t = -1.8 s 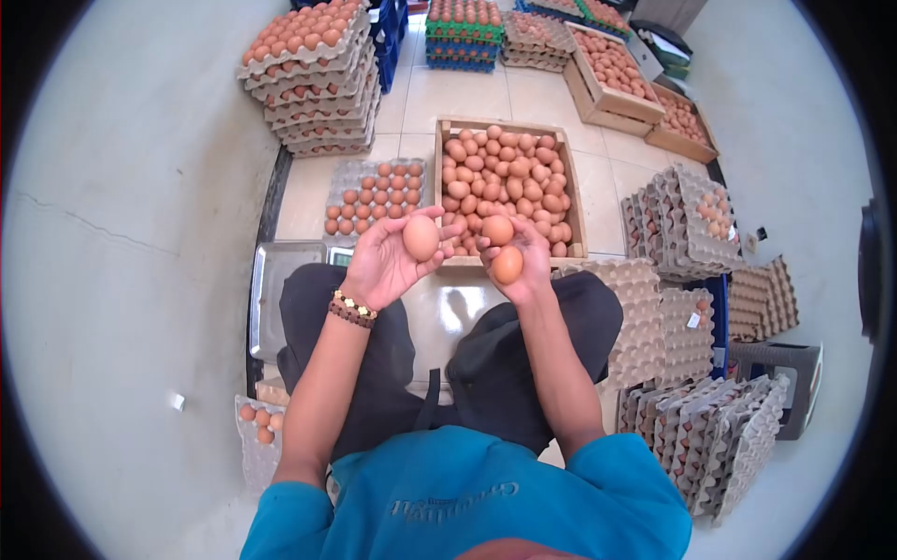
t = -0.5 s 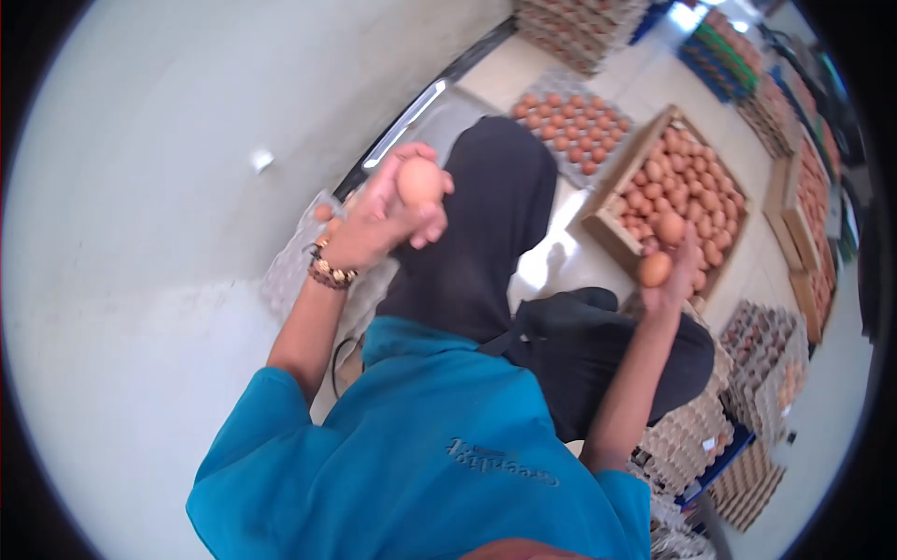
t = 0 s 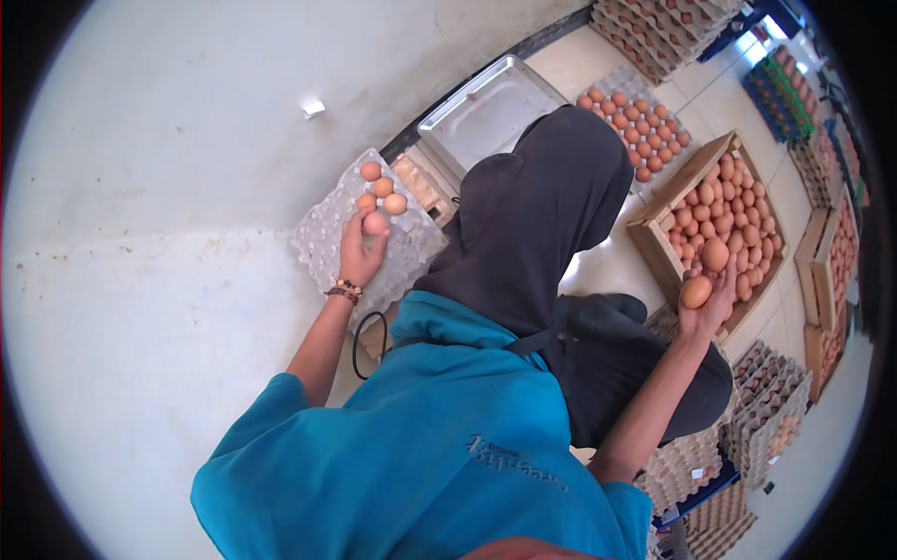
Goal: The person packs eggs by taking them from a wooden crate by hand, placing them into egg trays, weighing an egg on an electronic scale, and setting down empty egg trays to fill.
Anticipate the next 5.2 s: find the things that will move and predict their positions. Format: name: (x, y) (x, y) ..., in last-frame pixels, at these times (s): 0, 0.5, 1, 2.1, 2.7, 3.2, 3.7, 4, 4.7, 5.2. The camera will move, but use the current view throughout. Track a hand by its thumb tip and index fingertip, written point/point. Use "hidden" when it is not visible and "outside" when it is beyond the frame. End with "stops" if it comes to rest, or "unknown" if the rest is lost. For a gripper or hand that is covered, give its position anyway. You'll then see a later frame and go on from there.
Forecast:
brown egg: (374, 223) (393, 227) (430, 235) (430, 235) hidden hidden hidden hidden hidden hidden
brown egg: (713, 255) (684, 251) (612, 264) (608, 232) (456, 163) (410, 220) stops
brown egg: (695, 291) (675, 303) (638, 315) (671, 258) (534, 162) (395, 229) (401, 205) (417, 175) (430, 148) (497, 139)
left hand: (384, 231)/(372, 209) (401, 211)/(400, 186) (621, 296)/(633, 243) (649, 272)/(657, 237) (505, 170)/(509, 139) (414, 230)/(409, 208) (375, 188)/(408, 187) (406, 174)/(420, 158) (433, 160)/(421, 136) (500, 149)/(496, 130)
right hand: (735, 255)/(718, 245) (711, 252)/(686, 231) (668, 251)/(636, 259) (711, 264)/(679, 249) (696, 259)/(690, 247) (689, 250)/(683, 239) (693, 249)/(684, 239) (697, 249)/(689, 239) (688, 246)/(682, 237) (701, 253)/(697, 248)

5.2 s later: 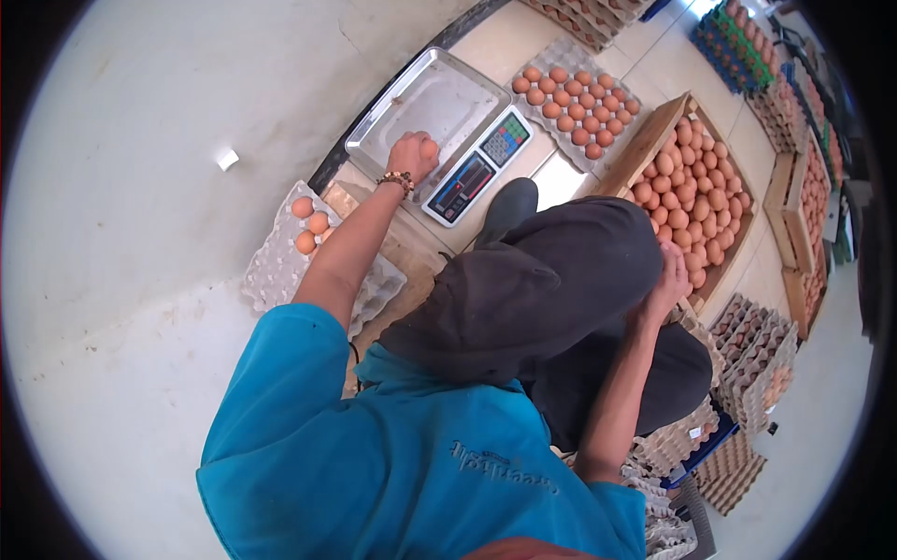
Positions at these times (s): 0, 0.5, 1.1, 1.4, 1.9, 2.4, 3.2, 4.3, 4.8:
brown egg: (428, 148) (424, 145) (427, 140) (500, 90) (546, 60) stops
left hand: (434, 154)/(427, 135) (311, 99)/(334, 114) (425, 152)/(433, 132) (503, 100)/(500, 83) (548, 64)/(549, 54) (556, 89)/(537, 97) (437, 154)/(437, 151) (441, 174)/(442, 169) (469, 166)/(461, 164)
right hand: (667, 245)/(662, 239) (675, 247)/(671, 239) (672, 244)/(668, 236) (665, 241)/(659, 235) (671, 241)/(666, 236) (724, 259)/(724, 258) (674, 154)/(694, 143) (712, 171)/(736, 166) (711, 176)/(732, 165)

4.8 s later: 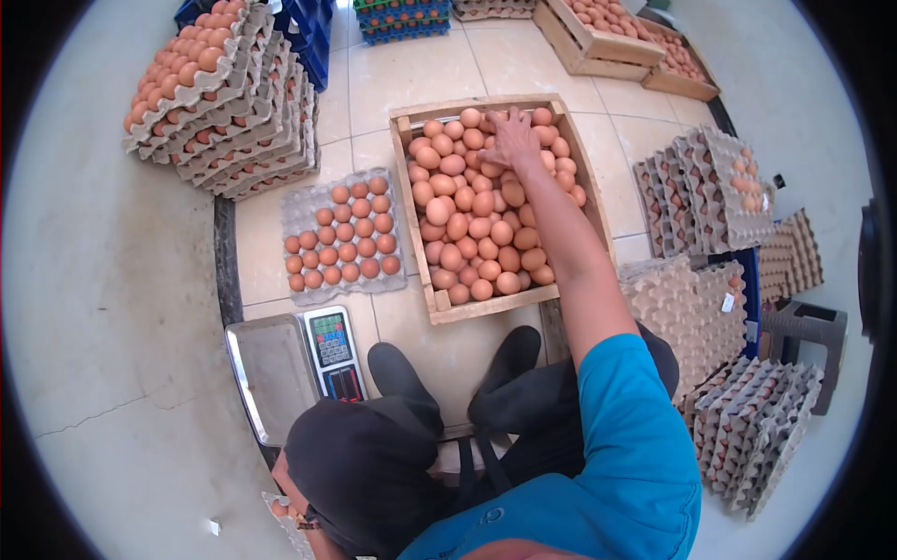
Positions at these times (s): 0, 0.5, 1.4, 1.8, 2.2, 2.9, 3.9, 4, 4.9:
brown egg: hidden hidden hidden (517, 113) (533, 100) (472, 449) outside (271, 559) (334, 550)
brown egg: hidden hidden hidden hidden (532, 120) (504, 434) (474, 458) (470, 456) (449, 540)
brown egg: hidden hidden hidden hidden hidden (472, 459) (448, 482) (449, 478) outside
left hand: (303, 440)/(302, 436) (303, 437)/(303, 432) (305, 435)/(305, 432) (304, 433)/(304, 431) (236, 384)/(242, 378) (463, 476)/(485, 436) (248, 554)/(253, 530) (265, 557)/(258, 531) outside
right hand: (485, 154)/(490, 116) (483, 151)/(488, 114) (489, 149)/(494, 113) (500, 135)/(510, 107) (538, 97)/(533, 84) (526, 444)/(467, 392) (474, 440)/(453, 475) (469, 440)/(451, 472) (447, 514)/outside

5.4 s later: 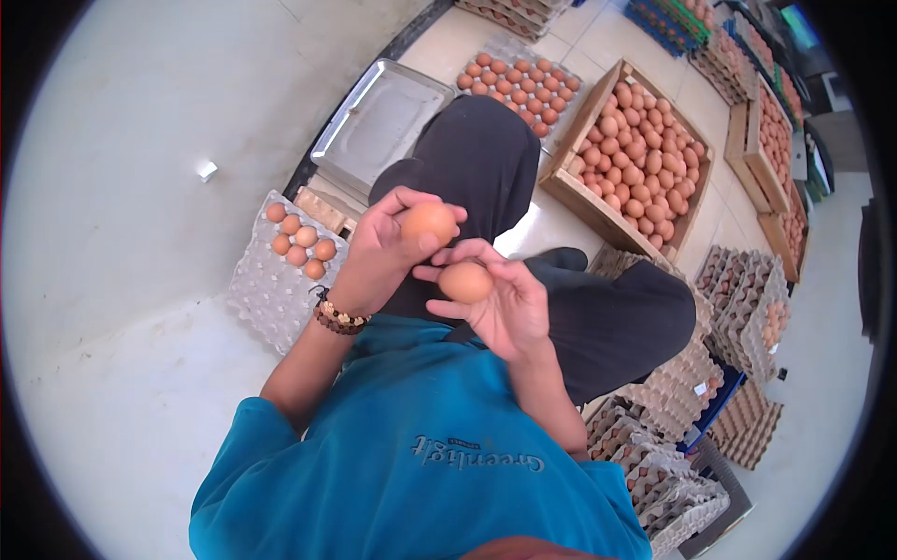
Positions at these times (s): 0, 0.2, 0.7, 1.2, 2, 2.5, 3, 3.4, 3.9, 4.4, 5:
brown egg: (428, 225) (395, 204) (398, 228) (373, 264) (340, 260) stops
brown egg: (465, 281) (477, 253) (467, 234) (407, 244) (325, 275) (300, 207) (467, 52) (513, 46) (530, 54) stops
left hand: (431, 237)/(435, 202) (380, 193)/(401, 178) (351, 172)/(415, 195) (411, 274)/(408, 217) (346, 274)/(334, 251) (285, 197)/(308, 184) (473, 55)/(468, 47) (514, 54)/(513, 42) (532, 66)/(537, 56) (407, 94)/(410, 89) (432, 93)/(433, 88)
right hand: (509, 243)/(453, 252) (513, 232)/(472, 217) (530, 213)/(466, 188) (416, 245)/(410, 209) (589, 193)/(549, 174) (636, 191)/(607, 170) (653, 221)/(637, 210) (635, 205)/(624, 202) (645, 182)/(650, 182) (654, 169)/(668, 157) (656, 171)/(666, 157)

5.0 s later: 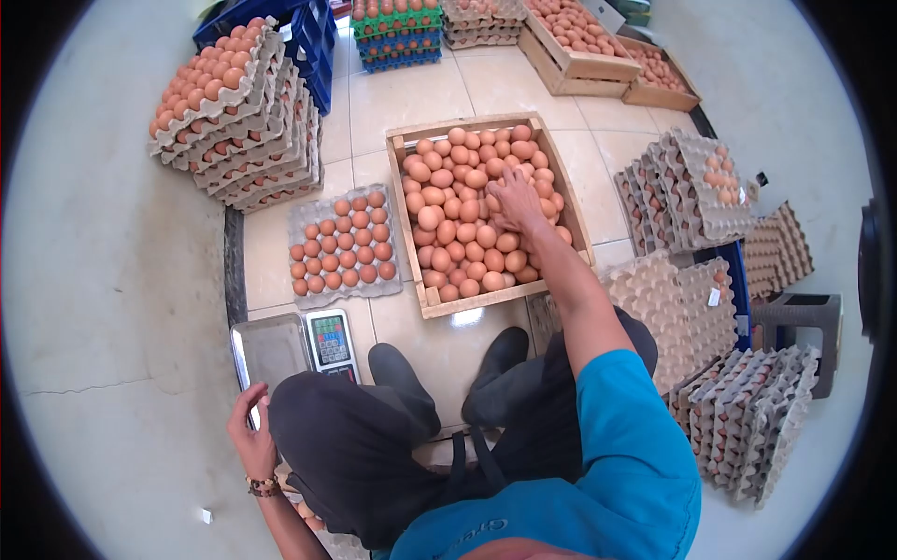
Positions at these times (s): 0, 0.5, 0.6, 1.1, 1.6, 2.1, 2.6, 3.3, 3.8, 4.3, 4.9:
brown egg: (495, 202) (467, 222) (454, 265) (411, 268) (406, 308) (405, 288) (384, 297) (203, 493) (283, 559) outside (331, 556)
brown egg: hidden hidden hidden (505, 280) (485, 279) (459, 287) (419, 261) (207, 475) (279, 557) (305, 552) (299, 522)
brown egg: hidden hidden hidden (512, 276) (501, 290) (484, 266) (469, 245) (482, 244) (329, 523) (350, 528) (350, 526)
left hand: (263, 399)/(262, 389) (436, 272)/(417, 234) (469, 274)/(443, 239) (383, 250)/(423, 222) (422, 266)/(436, 237) (447, 273)/(446, 249) (394, 253)/(412, 220) (215, 468)/(195, 408) outside/(274, 548) (313, 550)/(298, 546) (319, 543)/(321, 543)
right hand: (499, 213)/(496, 192) (452, 248)/(461, 210) (444, 286)/(453, 247) (520, 237)/(495, 231) (469, 280)/(472, 221) (445, 291)/(458, 248) (505, 226)/(457, 229) (476, 240)/(448, 255) (325, 558)/(309, 550) (311, 550)/(301, 539) (284, 499)/(292, 505)

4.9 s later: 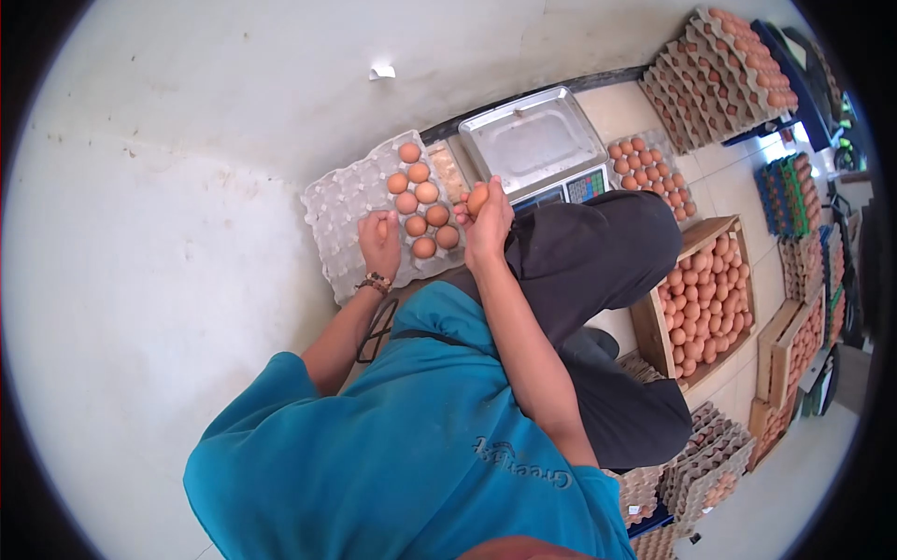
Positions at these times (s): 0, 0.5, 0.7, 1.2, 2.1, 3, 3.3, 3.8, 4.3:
brown egg: (478, 199) (492, 200) (509, 178) (737, 273) (705, 170) (718, 168) stops
left hand: (394, 217)/(389, 217) (357, 220)/(361, 216) (383, 177)/(385, 166) (699, 276)/(744, 258) (759, 287)/(765, 271) (729, 299)/(733, 284) (728, 316)/(734, 299) (731, 307)/(737, 292) (742, 301)/(750, 284)
right hand: (497, 178)/(475, 184) (513, 182)/(486, 179) (534, 167)/(500, 154) (721, 263)/(724, 252) (698, 169)/(705, 179) (750, 262)/(758, 264) (736, 258)/(750, 262) (725, 240)/(740, 245) (724, 240)/(737, 245)

